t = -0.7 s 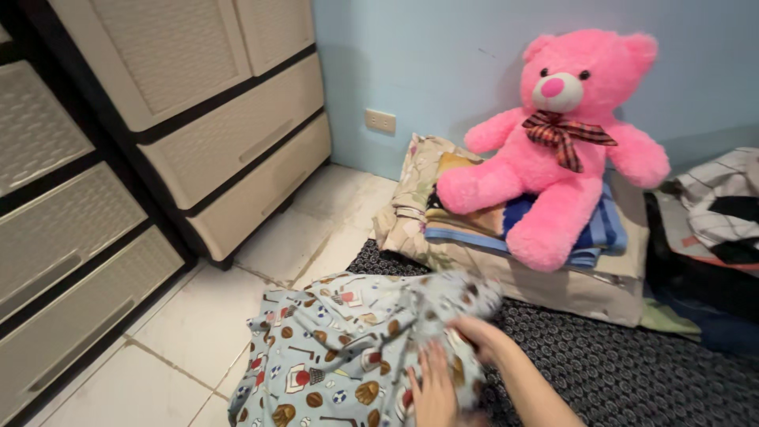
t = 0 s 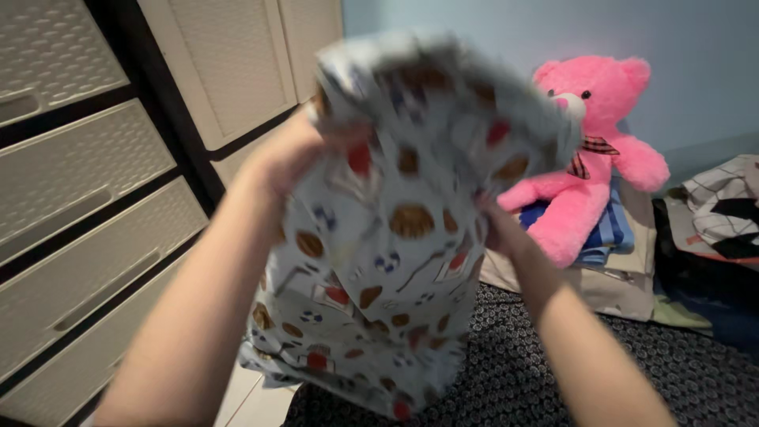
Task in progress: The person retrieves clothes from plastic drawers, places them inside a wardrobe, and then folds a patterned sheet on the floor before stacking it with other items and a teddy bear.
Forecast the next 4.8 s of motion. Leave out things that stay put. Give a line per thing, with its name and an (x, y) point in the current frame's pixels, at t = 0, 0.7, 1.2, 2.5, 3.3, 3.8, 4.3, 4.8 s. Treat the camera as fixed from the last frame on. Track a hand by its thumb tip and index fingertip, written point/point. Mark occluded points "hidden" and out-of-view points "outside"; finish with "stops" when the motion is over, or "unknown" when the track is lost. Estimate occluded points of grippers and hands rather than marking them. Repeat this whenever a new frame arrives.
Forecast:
light blue sports-patterned pillow: (385, 225) (446, 154) (435, 354) (436, 344) (462, 319) (618, 229) outside outside
left hand: (355, 142)/(362, 117) (322, 113)/(345, 91) (362, 330)/(370, 324) (391, 357)/(369, 360) (403, 276)/(403, 280) (542, 161)/(537, 171) (742, 107)/(728, 126) outside
right hand: (483, 196)/(469, 189) (556, 134)/(551, 116) (510, 347)/(507, 343) (477, 345)/(486, 354) (518, 289)/(511, 303) (718, 177)/(711, 199) outside outside

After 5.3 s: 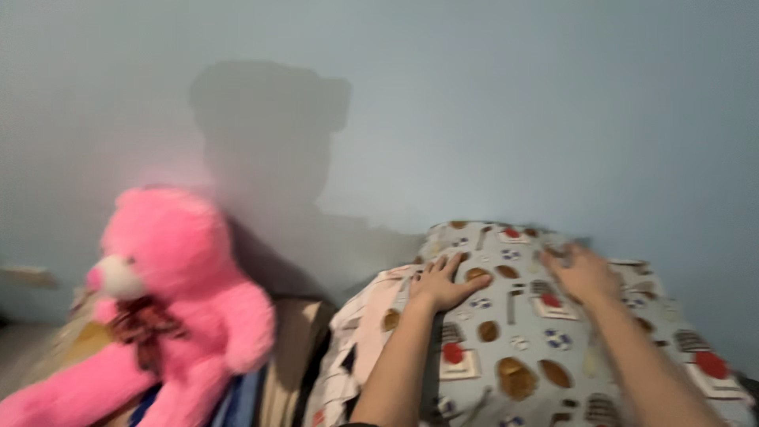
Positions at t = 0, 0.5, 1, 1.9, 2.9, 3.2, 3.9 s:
light blue sports-patterned pillow: (534, 326) (522, 260) stops
pink teddy bear with plaid bow: (166, 326) (166, 326) (201, 311) (191, 307) (182, 306) (167, 311) (183, 318)
left hand: (481, 282)/(454, 252) (194, 321)/(167, 317) (217, 294)/(211, 287) (251, 337)/(229, 292) (211, 367)/(200, 324) (196, 365)/(192, 322) (198, 362)/(206, 330)
right hand: (541, 255)/(569, 245) (307, 300)/(320, 291) (302, 303)/(308, 293) (296, 299)/(321, 281) (263, 367)/(286, 324) (260, 404)/(269, 341) (266, 400)/(277, 350)

